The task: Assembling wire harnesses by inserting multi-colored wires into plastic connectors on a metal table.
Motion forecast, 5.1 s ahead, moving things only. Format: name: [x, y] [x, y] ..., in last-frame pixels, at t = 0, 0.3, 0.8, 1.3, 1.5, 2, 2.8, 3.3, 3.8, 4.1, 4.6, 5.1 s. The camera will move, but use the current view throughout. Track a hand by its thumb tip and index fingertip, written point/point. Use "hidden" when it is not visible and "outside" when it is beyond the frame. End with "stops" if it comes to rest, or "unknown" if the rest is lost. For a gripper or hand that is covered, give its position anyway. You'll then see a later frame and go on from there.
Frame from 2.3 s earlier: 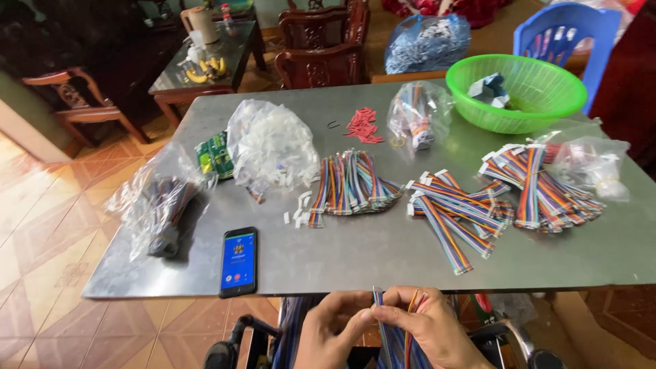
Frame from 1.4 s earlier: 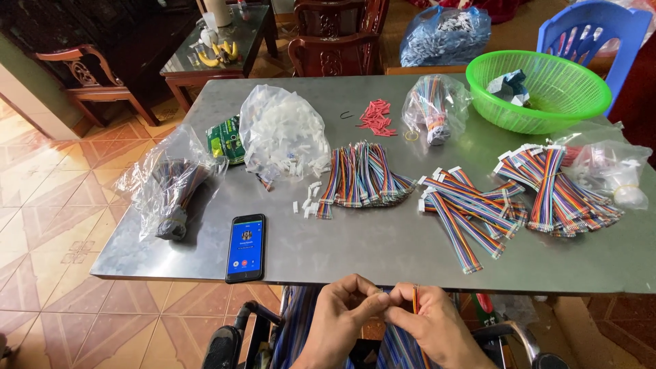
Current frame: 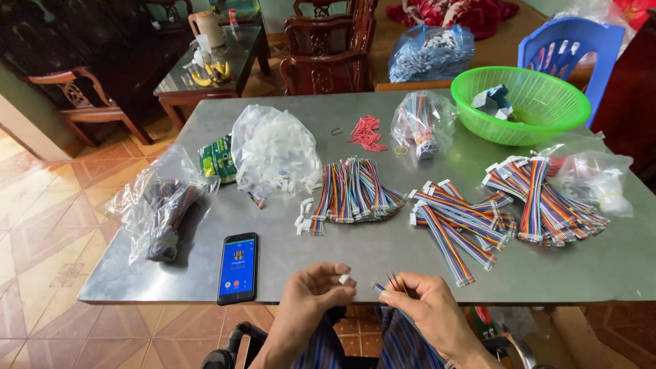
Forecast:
rainbow ribbon cable: [412, 323] [411, 330] [408, 335] [412, 337] [414, 337] [414, 339] [413, 336] [410, 337] [414, 337] [410, 338] [404, 345] [408, 342]
small white plastic connector: [344, 279] [351, 291] [360, 294] [363, 298] [365, 299] [364, 301] [363, 299] [364, 300] [363, 298] stops
left hand: [354, 289]/[350, 275] [360, 292]/[358, 293] [358, 291]/[366, 282] [361, 295]/[368, 287] [362, 300]/[369, 289] [360, 303]/[369, 288] [361, 301]/[367, 291] [361, 302]/[370, 291] [358, 298]/[366, 288] [364, 296]/[364, 311] stops
right hand: [382, 292]/[398, 307] [382, 300]/[399, 315] [374, 306]/[380, 323] [377, 307]/[391, 325] [378, 307]/[391, 325] [380, 309]/[397, 327] [374, 303]/[377, 319] [375, 305]/[374, 315] [373, 310]/[371, 320] [369, 305]/[363, 316] [373, 306]/[369, 317] [370, 311]/[370, 320]

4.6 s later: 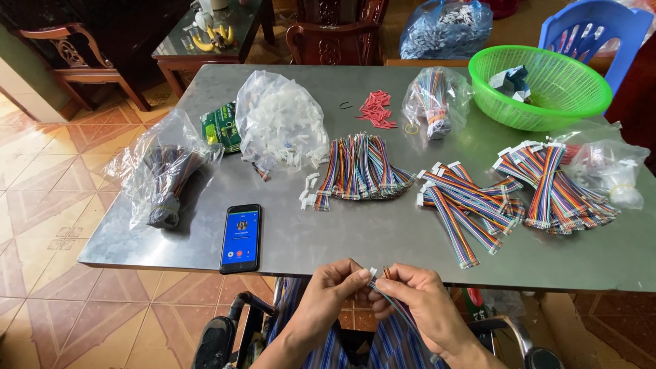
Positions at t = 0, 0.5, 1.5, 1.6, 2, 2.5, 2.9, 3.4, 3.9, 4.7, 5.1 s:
rainbow ribbon cable: [407, 319] [412, 316] [386, 275] [388, 274] [392, 282] [402, 311] [395, 336] [403, 336] [409, 330] stops
small white plastic connector: [373, 273] [375, 269] [382, 211] [389, 211] [398, 216] [390, 248] [386, 258] [381, 271] [375, 285] stops
left hand: [369, 272]/[369, 285] [371, 268]/[366, 286] [391, 309]/[382, 320] [392, 309]/[385, 319] [396, 317]/[383, 326] [407, 340]/[400, 323] [384, 287]/[380, 291] [385, 283]/[381, 297] [374, 286]/[377, 283] stops
right hand: [377, 281]/[373, 291] [374, 285]/[374, 293] [386, 304]/[386, 309] [386, 302]/[386, 306] [392, 286]/[395, 296] [406, 265]/[401, 270] [380, 296]/[380, 305] [382, 300]/[388, 311] [391, 289]/[391, 299] stops

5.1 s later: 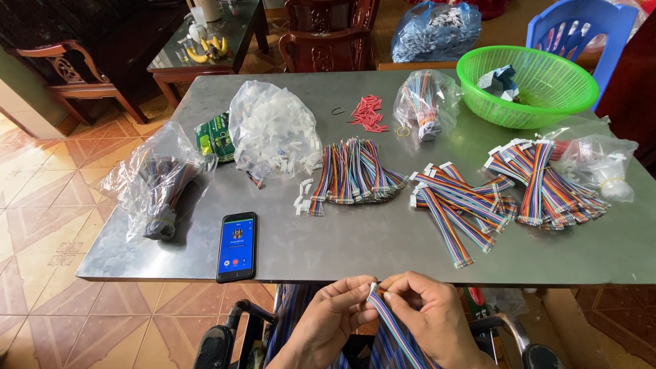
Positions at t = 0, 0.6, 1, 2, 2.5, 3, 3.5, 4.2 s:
rainbow ribbon cable: [402, 334] [404, 338] [402, 336] [404, 329] [402, 327] [398, 328] [395, 327] [390, 327]
left hand: [367, 286]/[374, 283] [375, 287]/[381, 286] [378, 292]/[381, 286] [371, 287]/[374, 281] [371, 286]/[374, 282] [369, 287]/[371, 282] [369, 291]/[371, 288] [361, 276]/[356, 300]
right hand: [388, 294]/[389, 304] [391, 293]/[394, 305] [397, 294]/[401, 306] [389, 292]/[389, 303] [386, 290]/[387, 305] [383, 296]/[386, 307] [379, 294]/[384, 307] [372, 299]/[379, 310]

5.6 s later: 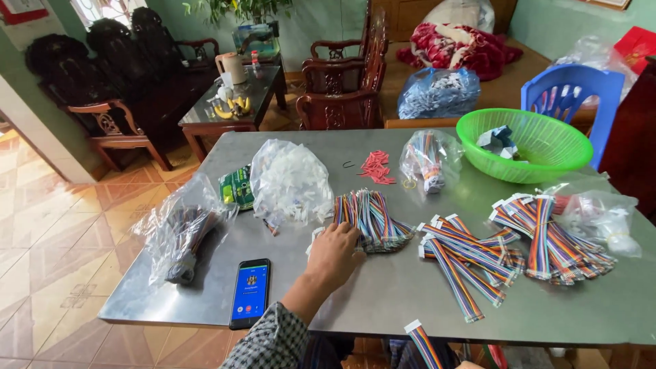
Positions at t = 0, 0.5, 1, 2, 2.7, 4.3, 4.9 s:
rainbow ribbon cable: hidden hidden [417, 358] [446, 282] stops
small white plastic connector: hidden hidden [390, 312] [412, 248] stops
rainbow ribbon cable: hidden [332, 211] [327, 282] [368, 309] [387, 327] outside outside
left hand: [362, 255]/[355, 243] [345, 244]/[341, 241] [341, 328]/[331, 319] [369, 348]/[358, 316] [381, 355]/[366, 316] outside/[378, 356] [385, 352]/[377, 361]

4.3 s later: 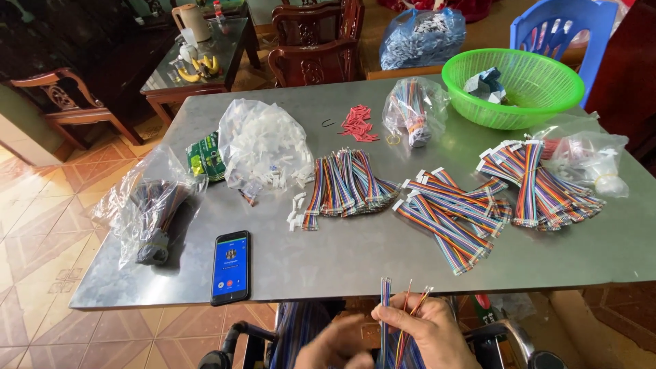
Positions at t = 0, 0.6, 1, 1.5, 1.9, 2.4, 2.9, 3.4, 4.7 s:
rainbow ribbon cable: [393, 338] [389, 357] [391, 356] [392, 359] [393, 357] [392, 355] [386, 331] [402, 307] [407, 338]
small white plastic connector: [292, 225] [292, 225] [292, 225] [292, 225] [292, 225] [292, 225] [292, 225] [287, 229] [353, 295]
left hand: [373, 355]/[366, 317] [372, 314]/[364, 324] [373, 318]/[365, 321] [369, 315]/[365, 320] [369, 312]/[367, 317] [368, 310]/[363, 317] [365, 289]/[358, 306] [293, 229]/[282, 225] [349, 293]/[354, 283]
right hand: [378, 309]/[380, 315] [363, 336]/[363, 343] [370, 340]/[382, 347] [374, 338]/[394, 347] [374, 334]/[393, 343] [375, 335]/[394, 344] [368, 306]/[371, 317] [383, 288]/[386, 298] [374, 309]/[374, 322]

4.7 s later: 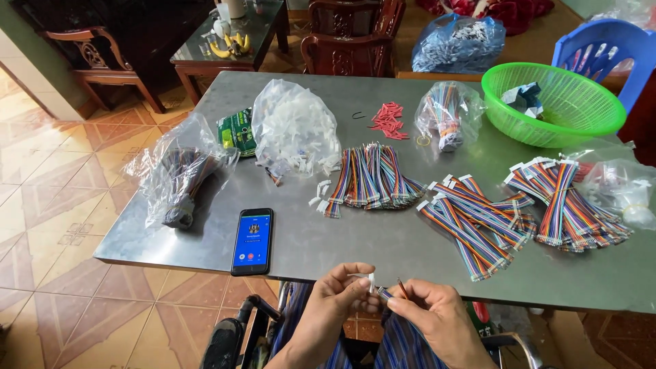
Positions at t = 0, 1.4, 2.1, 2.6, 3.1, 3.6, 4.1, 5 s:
rainbow ribbon cable: [420, 330] [423, 333] [422, 335] [423, 333] [418, 331] [416, 332] [416, 331] [408, 337]
left hand: [370, 279]/[374, 270] [374, 285]/[381, 278] [372, 296]/[381, 281] [373, 295]/[382, 280] [370, 292]/[381, 279] [371, 291]/[382, 277] [371, 290]/[383, 278] [376, 295]/[382, 276]
right hand: [391, 298]/[388, 310] [388, 302]/[403, 318] [386, 304]/[399, 320] [388, 298]/[389, 315] [383, 299]/[387, 317] [383, 298]/[390, 316] [383, 296]/[387, 316] [379, 303]/[381, 316]

